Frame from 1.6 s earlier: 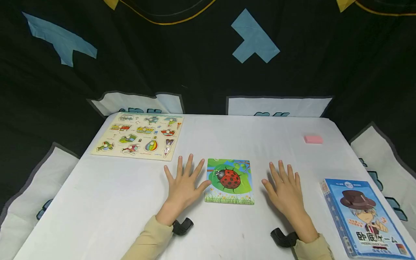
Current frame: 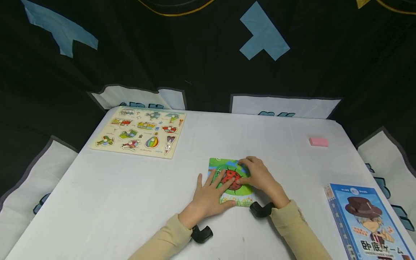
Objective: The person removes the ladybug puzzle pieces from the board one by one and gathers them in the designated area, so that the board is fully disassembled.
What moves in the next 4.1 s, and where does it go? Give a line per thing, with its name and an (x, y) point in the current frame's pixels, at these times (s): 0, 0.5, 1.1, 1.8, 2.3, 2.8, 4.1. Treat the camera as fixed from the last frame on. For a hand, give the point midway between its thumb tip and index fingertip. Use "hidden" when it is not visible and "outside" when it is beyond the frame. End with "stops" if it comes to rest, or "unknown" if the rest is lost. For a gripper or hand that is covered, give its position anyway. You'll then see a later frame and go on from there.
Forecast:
blue and green corner puzzle piece: (244, 168) (244, 167) (244, 167) (290, 174) (294, 175) (300, 176) (300, 176)
blue, green and red edge puzzle piece: (231, 165) (231, 165) (231, 165) (231, 165) (231, 165) (231, 165) (279, 172)
right hand: (232, 172) (232, 171) (237, 169) (282, 173) unknown

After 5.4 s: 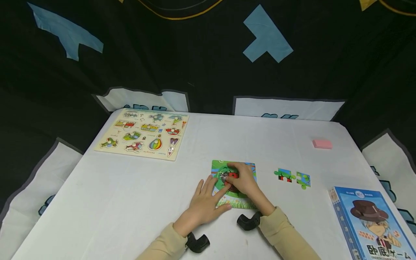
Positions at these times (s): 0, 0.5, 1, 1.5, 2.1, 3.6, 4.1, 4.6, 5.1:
green corner puzzle piece with antenna: (220, 167) (220, 166) (269, 170) stops
red and light green edge puzzle piece: (248, 184) (248, 184) (248, 184) (248, 184) (248, 184) (252, 184) (305, 196) stops
right hand: (221, 169) (220, 167) (263, 168) (249, 179) (246, 183) (251, 187) (300, 196) (246, 183) (233, 183)

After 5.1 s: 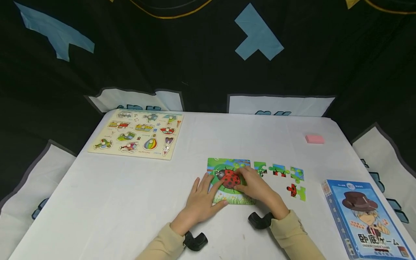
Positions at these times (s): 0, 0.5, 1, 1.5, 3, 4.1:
red black-spotted puzzle piece: (231, 179) (229, 179) (242, 176) (280, 187) (274, 186) (274, 186)
green puzzle piece with ladybug head: (216, 179) (216, 179) (216, 179) (216, 179) (216, 178) (258, 183)
right hand: (229, 179) (229, 179) (242, 177) (277, 187) (216, 176) (252, 182)

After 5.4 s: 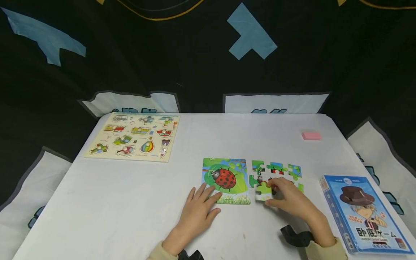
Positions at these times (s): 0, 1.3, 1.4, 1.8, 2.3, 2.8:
light green grassy corner puzzle piece: (264, 193) (301, 210) stops
grassy edge puzzle piece: (226, 197) (224, 197) (225, 197) (226, 196) (269, 205) (281, 204)
left hand: (216, 200) (208, 197) stops
right hand: (260, 194) (225, 193) (225, 193) (225, 192) (266, 205) unknown

